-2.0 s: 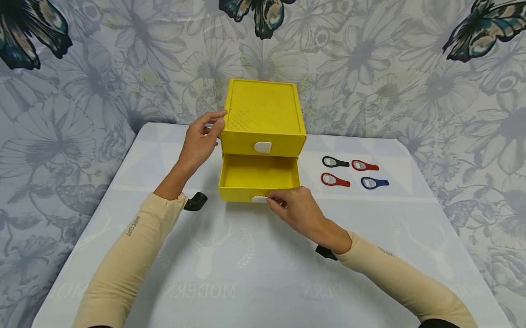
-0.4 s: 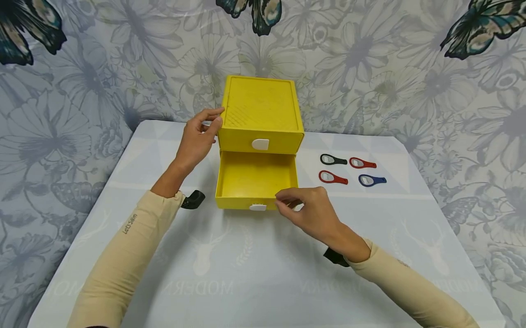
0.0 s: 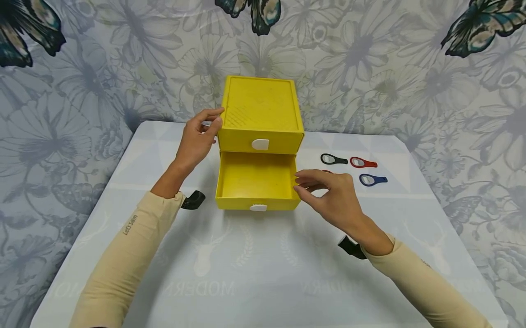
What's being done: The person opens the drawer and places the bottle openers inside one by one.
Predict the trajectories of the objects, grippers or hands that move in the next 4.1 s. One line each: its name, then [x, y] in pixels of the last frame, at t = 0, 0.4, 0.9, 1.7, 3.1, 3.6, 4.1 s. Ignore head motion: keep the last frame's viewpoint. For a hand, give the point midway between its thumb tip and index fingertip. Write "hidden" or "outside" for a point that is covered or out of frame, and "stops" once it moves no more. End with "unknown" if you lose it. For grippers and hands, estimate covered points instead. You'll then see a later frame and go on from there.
right hand: [296, 184] [310, 173] [319, 171] [326, 175] [323, 181] stops

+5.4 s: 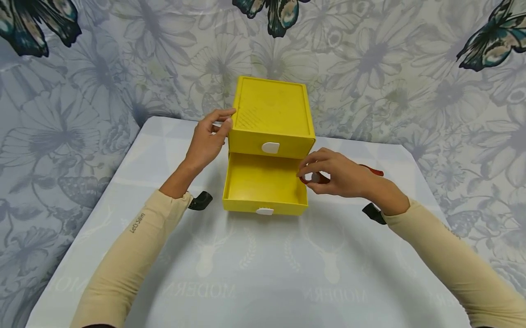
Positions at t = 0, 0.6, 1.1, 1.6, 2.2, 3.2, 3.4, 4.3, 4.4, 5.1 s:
red bottle opener: [315, 179] [285, 178] [267, 183] [258, 181] [247, 188] stops
right hand: [305, 183] [274, 185] [255, 190] [245, 190] [235, 185] [263, 176] [271, 175] [311, 165] [315, 165] [348, 165]

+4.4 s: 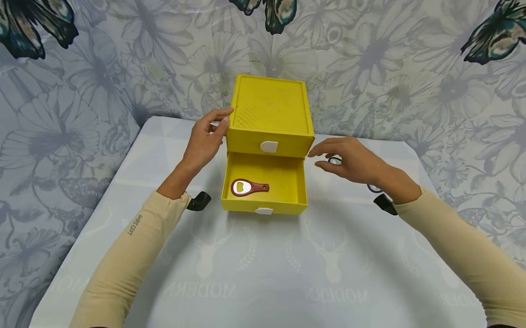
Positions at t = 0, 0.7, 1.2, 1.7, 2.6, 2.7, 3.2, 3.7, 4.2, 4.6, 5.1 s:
blue bottle opener: [377, 189] [377, 189] [377, 189] [379, 185] [379, 185] [379, 185] [375, 184] [371, 182] [366, 181] [362, 177] [351, 174]
right hand: [314, 163] [348, 163] [370, 171] [370, 184] [371, 189] [371, 189] [367, 187] [363, 183] [359, 181] [352, 178] [341, 175]

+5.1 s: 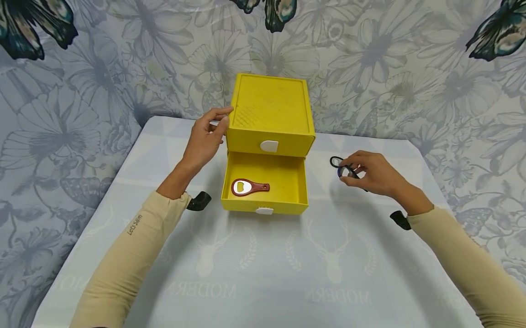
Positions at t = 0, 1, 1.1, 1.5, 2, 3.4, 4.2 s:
blue bottle opener: [351, 174] [336, 168] [334, 167] [324, 167] [311, 166] [283, 178] [279, 175]
right hand: [342, 175] [329, 169] [325, 170] [316, 169] [303, 168] [272, 180] [278, 191]

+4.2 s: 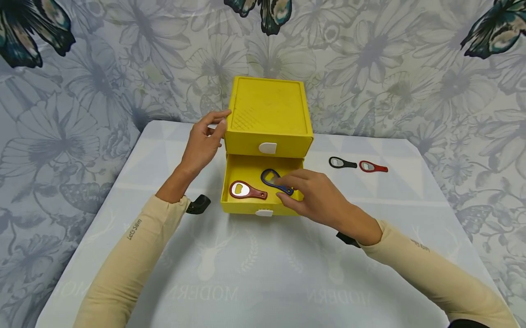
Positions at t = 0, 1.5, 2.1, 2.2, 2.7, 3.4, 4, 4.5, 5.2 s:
yellow drawer with white handle: [265, 189] [265, 189] [264, 188] [265, 187] [265, 180] [264, 170] [264, 166] stops
right hand: [276, 192] [274, 227] [271, 219] [271, 217] [272, 201] [271, 178] stops

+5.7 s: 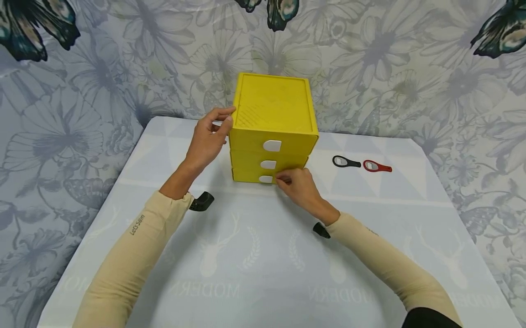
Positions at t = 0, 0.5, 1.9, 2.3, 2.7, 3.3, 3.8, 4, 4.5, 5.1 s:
yellow drawer with white handle: [266, 178] [266, 177] [265, 188] [265, 192] [264, 197] [263, 202] stops
right hand: [275, 179] [271, 179] [274, 206] [276, 214] [275, 223] [274, 232] [278, 214] [285, 204] [305, 184] [319, 173]

